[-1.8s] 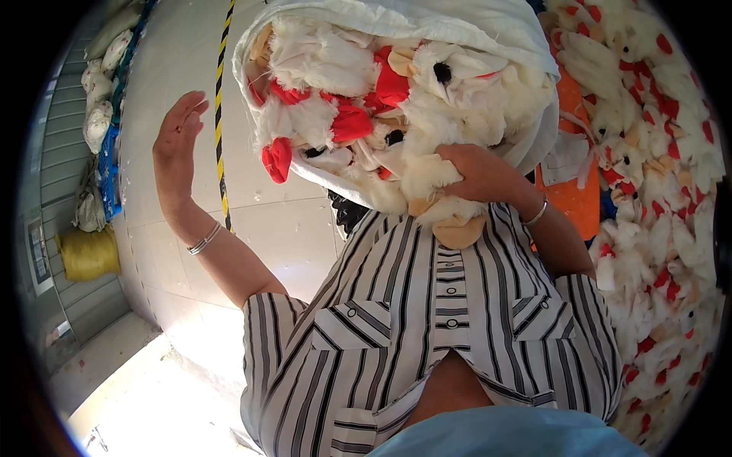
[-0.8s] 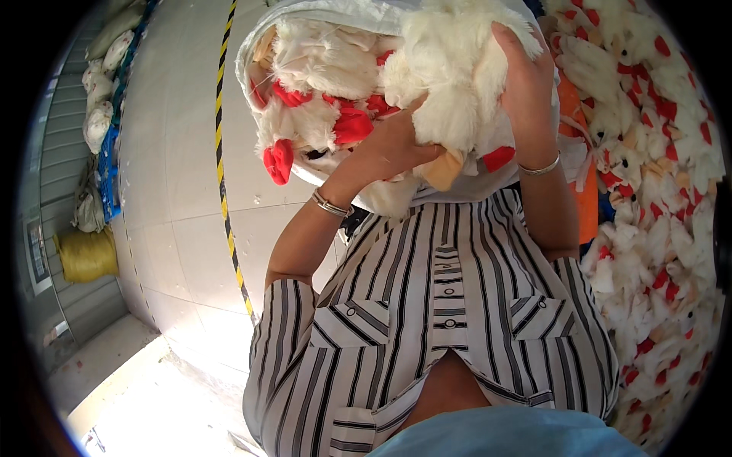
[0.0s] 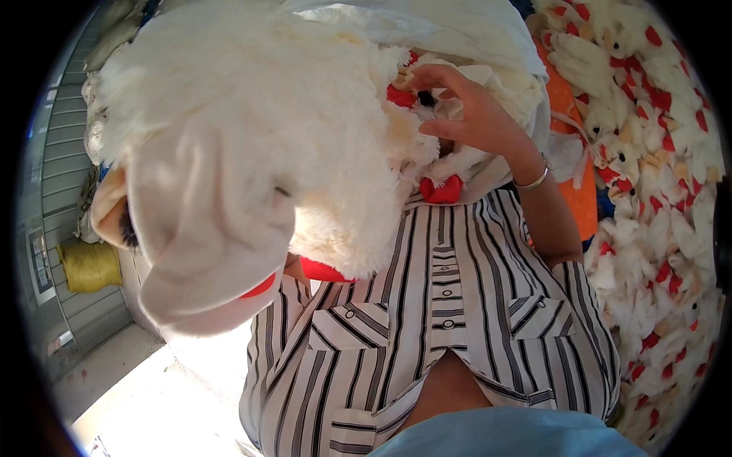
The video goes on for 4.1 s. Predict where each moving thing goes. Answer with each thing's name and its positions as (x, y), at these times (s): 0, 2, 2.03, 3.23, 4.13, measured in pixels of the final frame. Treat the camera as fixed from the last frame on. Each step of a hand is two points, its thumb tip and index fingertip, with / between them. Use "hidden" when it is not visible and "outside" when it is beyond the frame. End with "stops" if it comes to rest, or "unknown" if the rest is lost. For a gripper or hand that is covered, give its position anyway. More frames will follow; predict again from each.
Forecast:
white plush lamb skin with red paws: (274, 149) (461, 94) (461, 96) (428, 124) (438, 88)
left hand: (285, 80)/(285, 60) (257, 26)/(239, 7) (201, 22)/(183, 17) (427, 62)/(401, 72) outside
right hand: (423, 126)/(420, 92) (587, 24)/outside (591, 25)/outside outside (607, 100)/(570, 71)

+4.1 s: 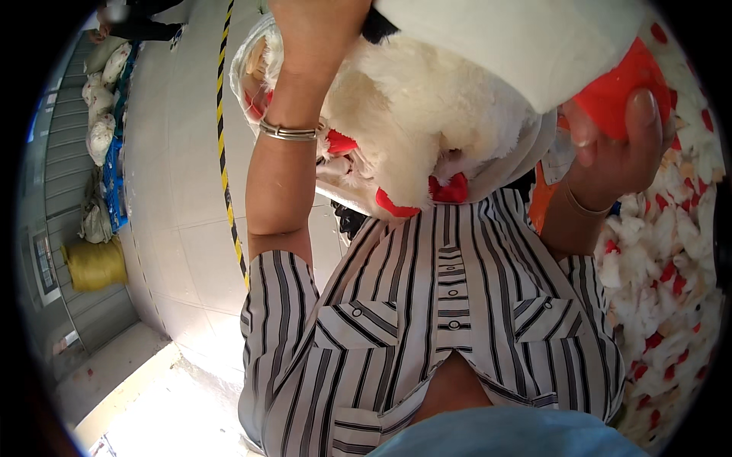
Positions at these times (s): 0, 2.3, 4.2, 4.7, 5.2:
white plush lamb skin with red paws: (440, 91) (403, 48) (555, 80) hidden hidden
white plush lamb skin with red paws: hidden hidden (445, 96) (445, 104) (364, 217)
left hand: outside outside (338, 60)/(347, 77) (351, 65)/(359, 80) (367, 100)/(409, 92)

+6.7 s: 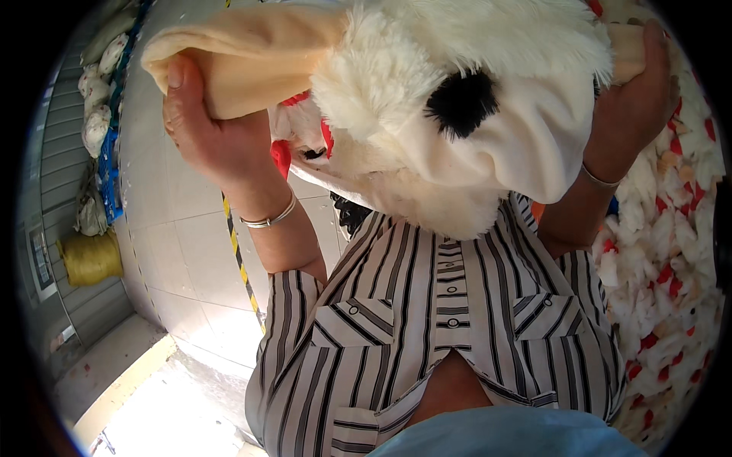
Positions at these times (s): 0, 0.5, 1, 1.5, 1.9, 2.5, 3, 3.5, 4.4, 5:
white plush lamb skin with red paws: (457, 114) (436, 126) (441, 148) (427, 136) (427, 134) (423, 61) (424, 59) (447, 87) (449, 70) (456, 66)
left hand: (192, 70)/(207, 32) (282, 85)/(294, 90) (436, 95)/(436, 72) (405, 38)/(412, 45) (426, 34)/(428, 40) outside (386, 14)/(393, 21) (462, 68)/(463, 45) (472, 77)/(477, 67) (270, 54)/(265, 38)
right hand: (623, 36)/(615, 21) (604, 37)/(580, 27) outside/(544, 3) (441, 104)/(452, 93) (437, 112)/(431, 113) (463, 59)/(455, 29) (440, 67)/(439, 65) (496, 58)/(481, 50) (507, 72)/(506, 57) (636, 67)/(637, 58)

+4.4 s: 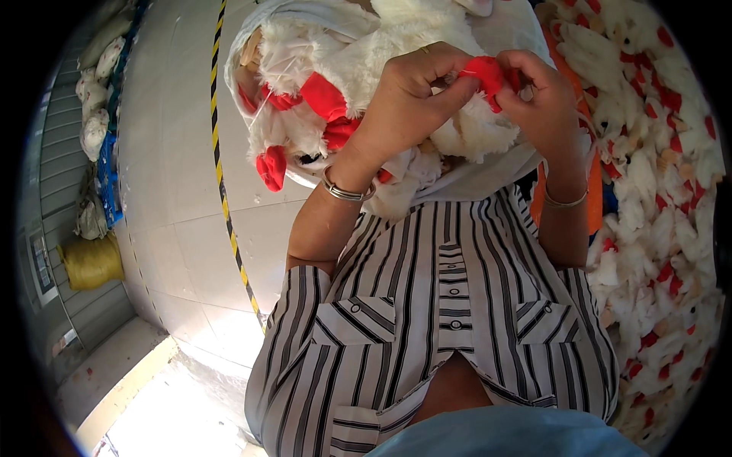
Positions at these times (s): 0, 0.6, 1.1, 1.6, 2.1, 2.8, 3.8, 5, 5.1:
white plush lamb skin with red paws: (446, 74) (453, 70) (463, 98) (459, 103) (463, 104) (467, 96) (441, 71) (450, 74) (456, 74)
left hand: (471, 82)/(475, 71) (263, 62)/(258, 46) (427, 91)/(421, 74) (409, 66)/(415, 63) (424, 79)/(430, 74) (444, 90)/(450, 82) outside (352, 85)/(363, 103) (386, 109)/(387, 111)
right hand: (505, 75)/(504, 60) (636, 68)/(637, 58) (454, 91)/(450, 71) (489, 72)/(494, 63) (479, 84)/(505, 98) (475, 100)/(462, 107) outside (537, 107)/(530, 116) (526, 106)/(522, 115)

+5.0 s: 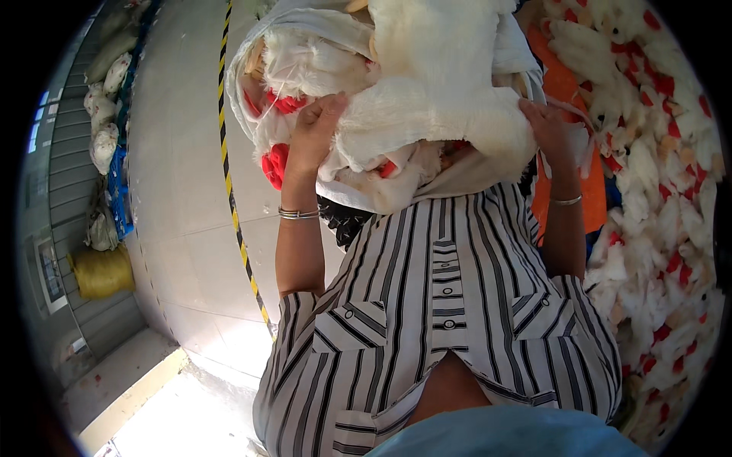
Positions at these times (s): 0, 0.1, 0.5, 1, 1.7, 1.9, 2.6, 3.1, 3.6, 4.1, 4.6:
white plush lamb skin with red paws: (435, 74) (441, 74) (451, 65) (516, 91) hidden hidden hidden hidden hidden hidden hidden
white plush lamb skin with red paws: hidden hidden hidden hidden (483, 109) (428, 131) (440, 110) (440, 88) (439, 59) (403, 51) (433, 60)
left hand: (342, 90)/(354, 106) (375, 110)/(378, 113) (408, 68)/(410, 82) (392, 85)/(393, 99) (387, 90)/(391, 102) (392, 96)/(396, 99) (403, 97)/(395, 70) unknown
right hand: (524, 99)/(519, 110) (512, 99)/(511, 109) (479, 79)/(480, 78) (588, 81)/(589, 87) (468, 90)/(472, 78) (435, 196)/(408, 187) (475, 32)/(451, 26) unknown

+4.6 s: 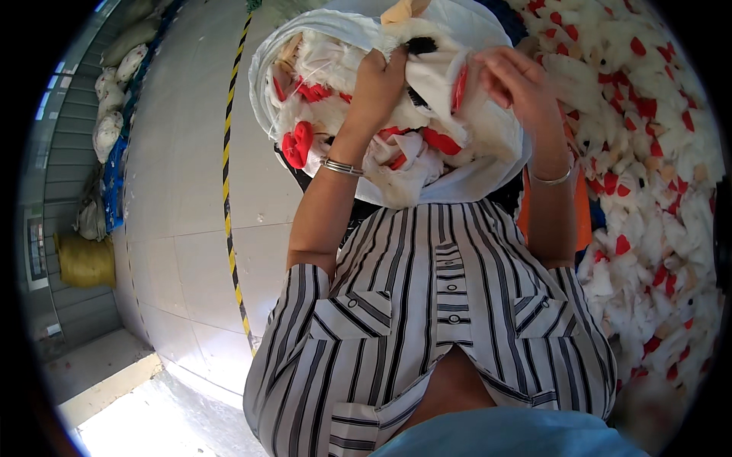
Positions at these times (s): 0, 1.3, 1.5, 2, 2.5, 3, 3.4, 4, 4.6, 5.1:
white plush lamb skin with red paws: (446, 86) (438, 69) (438, 77) (443, 79) (447, 81) (456, 89) (454, 77) (449, 86) (451, 86) (421, 63)
left hand: (405, 49)/(406, 53) (388, 64)/(390, 69) (400, 69)/(400, 71) (441, 82)/(438, 75) (434, 88)/(443, 84) (411, 57)/(419, 49) (405, 102)/(404, 87) (383, 79)/(393, 74) (263, 55)/(278, 45) outside
right hand: (497, 57)/(477, 55) (466, 89)/(461, 74) (431, 107)/(439, 84) (462, 93)/(461, 86) (468, 97)/(467, 92) (489, 75)/(480, 56) (531, 44)/(528, 36) (493, 71)/(486, 67) (564, 70)/(560, 68) outside

